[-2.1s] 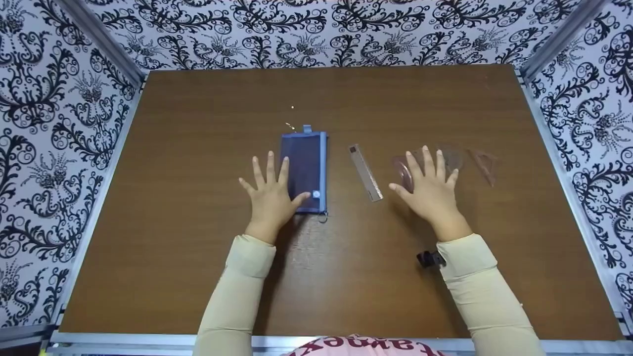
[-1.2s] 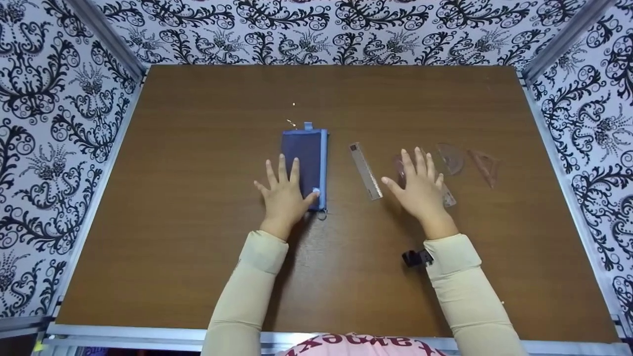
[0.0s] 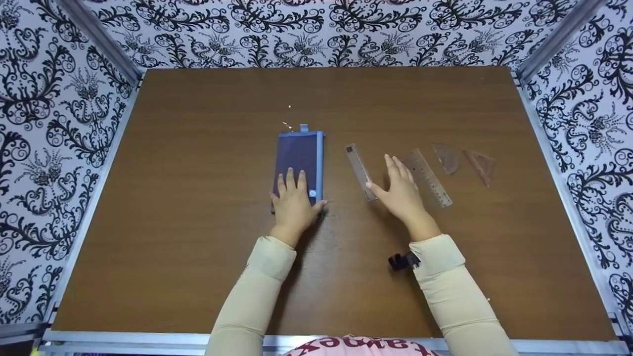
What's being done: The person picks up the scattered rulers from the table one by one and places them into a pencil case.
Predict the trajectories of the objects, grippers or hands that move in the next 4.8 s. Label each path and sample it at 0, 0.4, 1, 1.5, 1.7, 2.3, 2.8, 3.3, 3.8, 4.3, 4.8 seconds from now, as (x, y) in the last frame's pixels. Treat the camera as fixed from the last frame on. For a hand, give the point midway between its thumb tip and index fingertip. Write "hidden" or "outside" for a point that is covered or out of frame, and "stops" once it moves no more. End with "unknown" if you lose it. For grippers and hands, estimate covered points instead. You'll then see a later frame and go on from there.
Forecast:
right hand: (379, 172) (378, 173) (376, 174) (375, 174) (375, 174) (375, 174) (376, 174) (378, 174) (375, 176) (371, 181) (369, 182)

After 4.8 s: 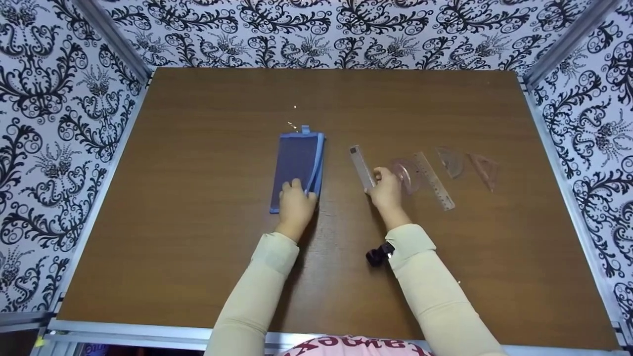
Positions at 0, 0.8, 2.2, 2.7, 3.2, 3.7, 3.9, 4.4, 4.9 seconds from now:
clear straight ruler with dark label: (364, 173) (362, 173) (369, 167) (364, 167) (355, 169) (346, 171) (343, 171) (337, 173) (331, 172)
right hand: (372, 183) (373, 183) (375, 179) (370, 179) (362, 181) (355, 182) (352, 183) (345, 184) (339, 183)

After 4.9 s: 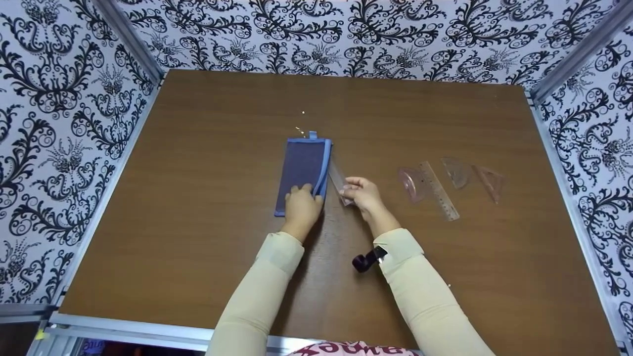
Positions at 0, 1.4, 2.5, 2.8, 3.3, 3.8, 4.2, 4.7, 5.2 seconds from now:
clear straight ruler with dark label: (337, 178) (319, 173) (310, 173) (310, 172) stops
right hand: (344, 190) (327, 180) (322, 178) (318, 178) (319, 181) (315, 183) (318, 183) (334, 174) (342, 171)

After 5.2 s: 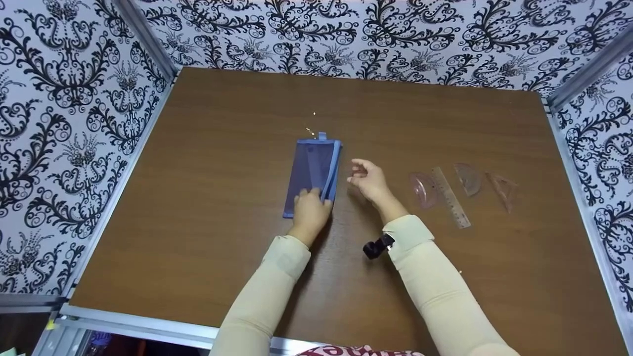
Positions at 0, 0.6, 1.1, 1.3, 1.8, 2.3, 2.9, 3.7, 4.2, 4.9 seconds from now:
right hand: (352, 174) (356, 174) (363, 181) (368, 182) (386, 182) (403, 181) (414, 182) (425, 184) stops

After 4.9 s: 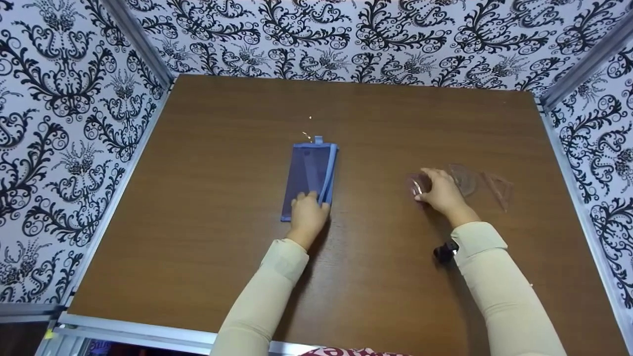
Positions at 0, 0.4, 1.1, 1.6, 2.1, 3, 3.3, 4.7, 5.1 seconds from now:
pink protractor: (419, 189) (419, 189) (418, 190) (416, 192) (414, 191) (413, 189) (412, 188) (396, 185) (387, 187)
right hand: (422, 186) (421, 186) (421, 186) (420, 187) (419, 187) (417, 184) (416, 184) (399, 181) (390, 183)

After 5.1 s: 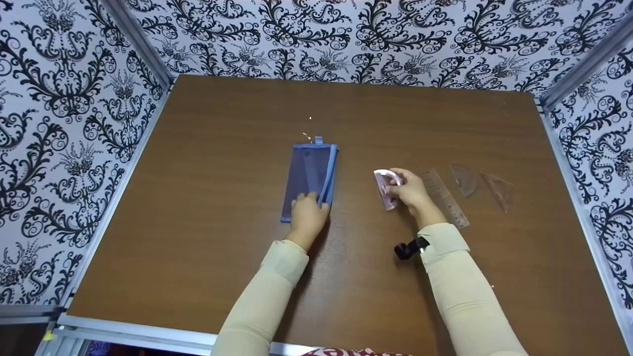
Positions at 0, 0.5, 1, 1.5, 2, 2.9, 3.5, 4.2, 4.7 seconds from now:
pink protractor: (388, 188) (379, 188) (368, 188) (359, 188) (348, 187) (337, 184) (330, 183) (322, 180) (321, 181)
right hand: (390, 184) (381, 184) (370, 183) (361, 184) (351, 182) (340, 177) (335, 176) stops

